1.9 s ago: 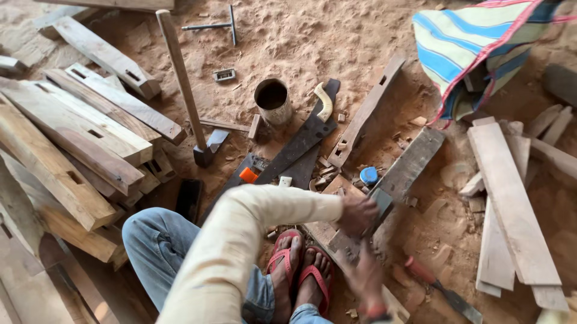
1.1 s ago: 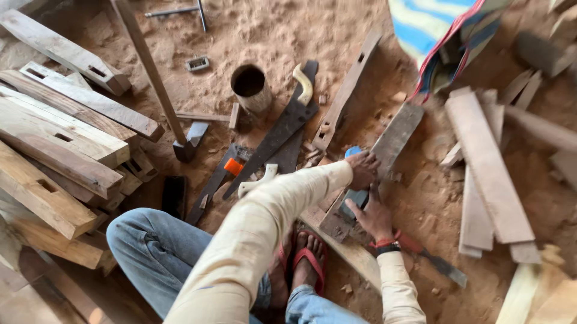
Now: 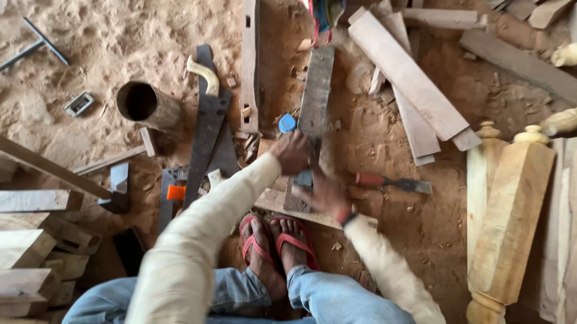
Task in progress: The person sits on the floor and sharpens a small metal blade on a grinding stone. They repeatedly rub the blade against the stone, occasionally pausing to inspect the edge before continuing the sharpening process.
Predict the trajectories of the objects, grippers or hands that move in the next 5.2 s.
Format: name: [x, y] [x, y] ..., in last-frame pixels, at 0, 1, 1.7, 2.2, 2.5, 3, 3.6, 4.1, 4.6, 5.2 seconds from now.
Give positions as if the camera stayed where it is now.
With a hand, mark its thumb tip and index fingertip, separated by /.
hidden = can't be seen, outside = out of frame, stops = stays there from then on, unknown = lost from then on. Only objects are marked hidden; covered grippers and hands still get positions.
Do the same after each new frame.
narrow dark metal blade: [314, 163] [307, 171] [303, 180] [305, 179] [306, 181] [304, 185] [300, 198] [300, 194] [298, 193] [305, 162]
left hand: [305, 161]/[305, 148] [297, 174]/[296, 164] [295, 177]/[300, 163] [296, 180]/[302, 167] [295, 184]/[297, 174] [292, 183]/[296, 173] [288, 193]/[297, 179] [283, 188]/[292, 181] [282, 185]/[288, 182] [296, 166]/[301, 154]
right hand: [295, 190]/[311, 153] [286, 200]/[308, 160] [287, 217]/[305, 174] [289, 212]/[308, 168] [288, 214]/[307, 170] [287, 218]/[305, 174] [282, 227]/[303, 188] [283, 230]/[301, 189] [282, 226]/[303, 184] [288, 194]/[302, 162]

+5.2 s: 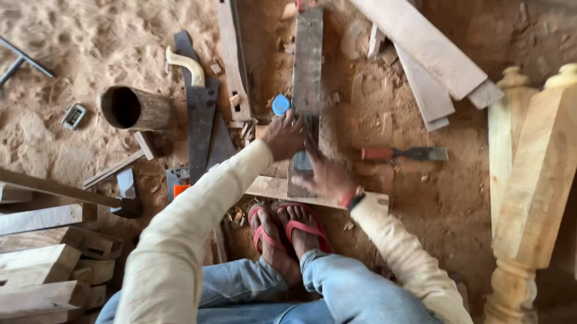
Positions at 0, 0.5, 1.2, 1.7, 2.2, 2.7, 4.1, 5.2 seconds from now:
narrow dark metal blade: [308, 141] [309, 132] [312, 164] [312, 171] [310, 171] [308, 169] [313, 140] [309, 175]
left hand: [300, 146]/[304, 132] [300, 141]/[299, 131] [307, 164]/[305, 145] [306, 166]/[309, 148] [296, 170]/[303, 152] [296, 169]/[304, 161] [305, 139]/[306, 132] [304, 170]/[300, 151]
right hand: [295, 178]/[305, 141] [293, 167]/[304, 128] [298, 203]/[312, 156] [297, 206]/[310, 160] [295, 212]/[307, 166] [295, 211]/[305, 163] [293, 172]/[308, 138] [293, 210]/[307, 164]

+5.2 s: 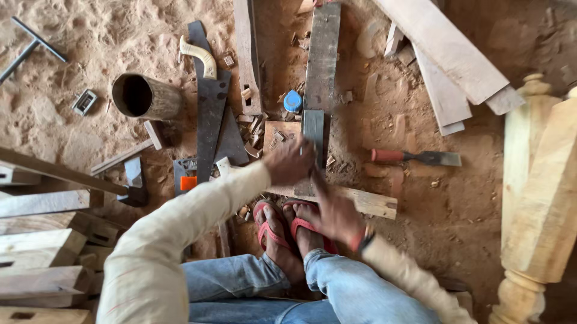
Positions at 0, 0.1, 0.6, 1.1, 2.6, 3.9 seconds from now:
right hand: [298, 209]/[315, 163] [298, 212]/[314, 172] [298, 207]/[314, 171] [300, 211]/[316, 168] [296, 207]/[311, 169] [301, 194]/[318, 150]

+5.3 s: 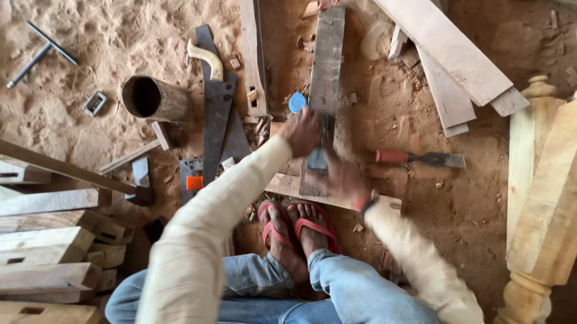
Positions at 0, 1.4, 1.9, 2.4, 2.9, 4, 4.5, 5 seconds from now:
narrow dark metal blade: [326, 144] [328, 132] [323, 135] [323, 137] [324, 140] [320, 182] stops
left hand: [316, 136]/[317, 128] [316, 129]/[316, 119] [315, 131]/[316, 120] [313, 133]/[314, 117] [317, 135]/[324, 122] [310, 168]/[314, 153] [311, 172]/[312, 158] [310, 170]/[310, 158]
right hand: [310, 177]/[321, 145] [308, 165]/[323, 130] [305, 170]/[320, 134] [308, 173]/[322, 137] [306, 178]/[316, 142] [299, 209]/[322, 163] [303, 212]/[323, 166] [300, 216]/[320, 167]

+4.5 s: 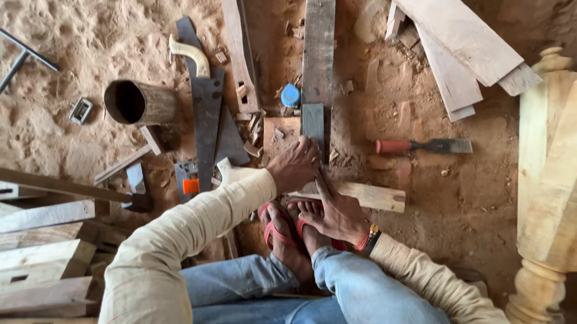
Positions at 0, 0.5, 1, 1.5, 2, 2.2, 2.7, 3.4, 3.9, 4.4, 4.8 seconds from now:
narrow dark metal blade: [320, 177] [317, 175] [321, 176] [318, 177] [318, 169] [319, 118] [320, 121] [321, 176] [321, 170] stops
left hand: [310, 165]/[310, 150] [309, 164]/[308, 151] [309, 166]/[311, 150] [307, 165]/[308, 149] [308, 160]/[312, 142] [313, 122]/[308, 103] [317, 127]/[314, 111] [319, 165]/[315, 153] [315, 160]/[316, 146] [312, 164]/[310, 148] [312, 163]/[314, 156]
right hand: [302, 211]/[320, 161] [301, 214]/[318, 162] [308, 212]/[322, 165] [303, 211]/[320, 164] [303, 203]/[318, 157] [303, 155]/[313, 111] [303, 163]/[316, 118] [299, 211]/[319, 165] [304, 208]/[324, 162] [299, 202]/[321, 155] [299, 205]/[318, 158]

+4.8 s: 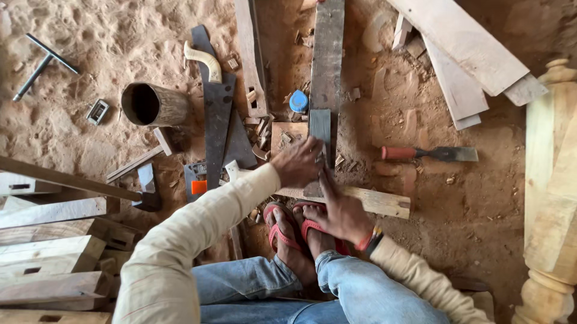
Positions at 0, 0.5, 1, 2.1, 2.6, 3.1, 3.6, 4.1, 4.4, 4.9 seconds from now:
narrow dark metal blade: [324, 175] [321, 177] [321, 177] [326, 136] [325, 128] [324, 124] [325, 120] [325, 121] [323, 176] [322, 179]
left hand: [318, 168]/[320, 161] [316, 171]/[322, 163] [317, 164]/[317, 158] [316, 141]/[317, 133] [317, 134]/[316, 130] [319, 135]/[314, 126] [319, 127]/[315, 116] [315, 126]/[314, 120] [316, 154]/[315, 148] [314, 169]/[315, 156]
right hand: [305, 208]/[324, 163] [304, 211]/[322, 167] [303, 212]/[323, 167] [308, 174]/[323, 139] [314, 166]/[324, 128] [310, 165]/[323, 120] [308, 158]/[322, 117] [310, 160]/[325, 116] [304, 211]/[327, 164] [304, 210]/[323, 165]

